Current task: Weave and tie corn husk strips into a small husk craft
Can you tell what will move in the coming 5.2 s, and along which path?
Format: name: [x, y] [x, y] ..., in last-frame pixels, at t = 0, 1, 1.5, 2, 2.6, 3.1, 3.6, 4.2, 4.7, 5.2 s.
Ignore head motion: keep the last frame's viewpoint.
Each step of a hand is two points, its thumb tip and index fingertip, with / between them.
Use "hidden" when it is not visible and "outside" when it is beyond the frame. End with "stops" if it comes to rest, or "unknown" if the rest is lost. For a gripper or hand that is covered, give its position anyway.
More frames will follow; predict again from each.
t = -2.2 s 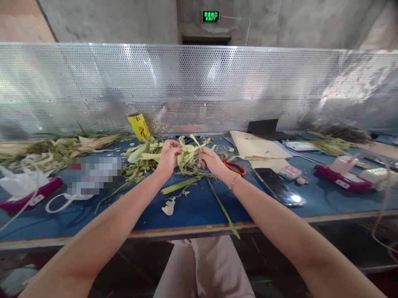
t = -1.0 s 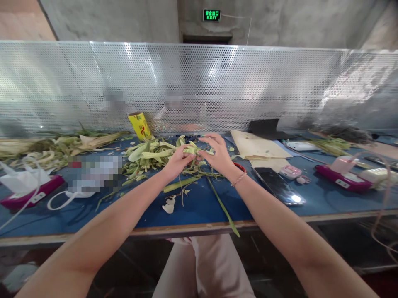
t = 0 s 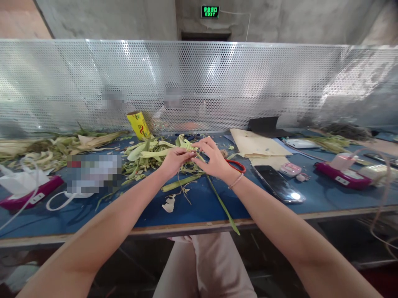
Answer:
right hand: [195, 158]/[191, 150] [199, 148]/[202, 148] [199, 153]/[194, 151] [197, 153]/[197, 155] [196, 149]/[201, 155] [196, 149]/[203, 148] [198, 150]/[200, 146] [195, 152]/[196, 150] [193, 154]/[198, 146] [196, 149]/[195, 152]

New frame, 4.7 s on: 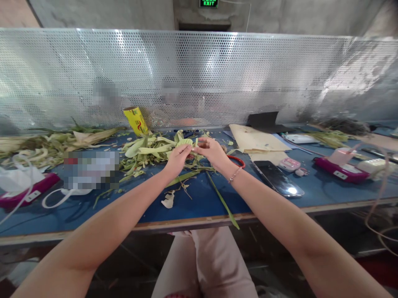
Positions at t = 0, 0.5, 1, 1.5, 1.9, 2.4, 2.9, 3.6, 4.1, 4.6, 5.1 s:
right hand: [192, 149]/[197, 141] [194, 145]/[194, 147] [195, 148]/[200, 149] [194, 149]/[198, 150] [195, 146]/[198, 147] [196, 147]/[197, 147] [196, 148]/[196, 147] [196, 149]/[197, 150] [193, 150]/[196, 146] [190, 150]/[199, 150] [193, 149]/[195, 154]

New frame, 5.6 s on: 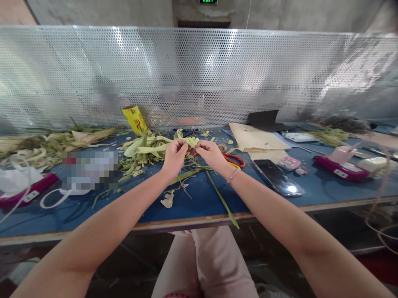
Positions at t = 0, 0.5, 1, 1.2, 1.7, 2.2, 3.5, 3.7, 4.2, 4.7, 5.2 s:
left hand: [186, 145]/[187, 145] [187, 147]/[187, 148] [186, 148]/[186, 148] [189, 150]/[189, 150] [192, 152]/[191, 150] [187, 147]/[188, 147] [182, 146]/[184, 145] stops
right hand: [197, 150]/[196, 154] [196, 154]/[202, 157] [199, 150]/[199, 153] [200, 141]/[197, 141] [196, 144]/[198, 147] [196, 142]/[198, 147] [195, 149]/[196, 154] [196, 149]/[197, 154] [196, 143]/[197, 148] [196, 142]/[196, 148] [192, 146]/[194, 151]

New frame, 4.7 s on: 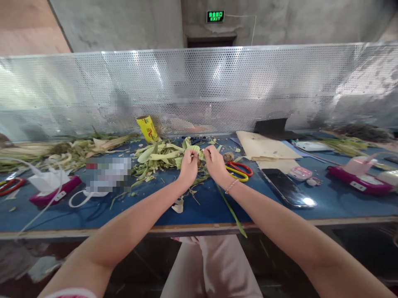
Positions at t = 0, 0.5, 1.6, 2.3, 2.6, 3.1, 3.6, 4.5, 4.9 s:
right hand: [205, 150]/[205, 155] [202, 153]/[203, 158] [206, 150]/[208, 154] [203, 153]/[203, 158] [204, 153]/[205, 157] [201, 152]/[205, 161] [204, 151]/[205, 157] [202, 151]/[206, 158] [198, 154]/[203, 161]

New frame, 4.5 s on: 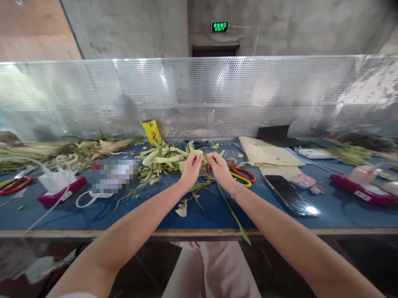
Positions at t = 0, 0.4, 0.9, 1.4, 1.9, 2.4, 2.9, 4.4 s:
left hand: [202, 154]/[200, 163] [201, 156]/[200, 163] [203, 157]/[200, 163] [201, 154]/[199, 160] [205, 157]/[200, 163] [203, 166]/[200, 169] [205, 166]/[199, 168] unknown
right hand: [206, 156]/[210, 163] [203, 159]/[208, 165] [207, 157]/[208, 163] [206, 156]/[207, 159] [206, 158]/[209, 163] [207, 166]/[207, 170] [207, 167]/[208, 167] [205, 164]/[205, 167]

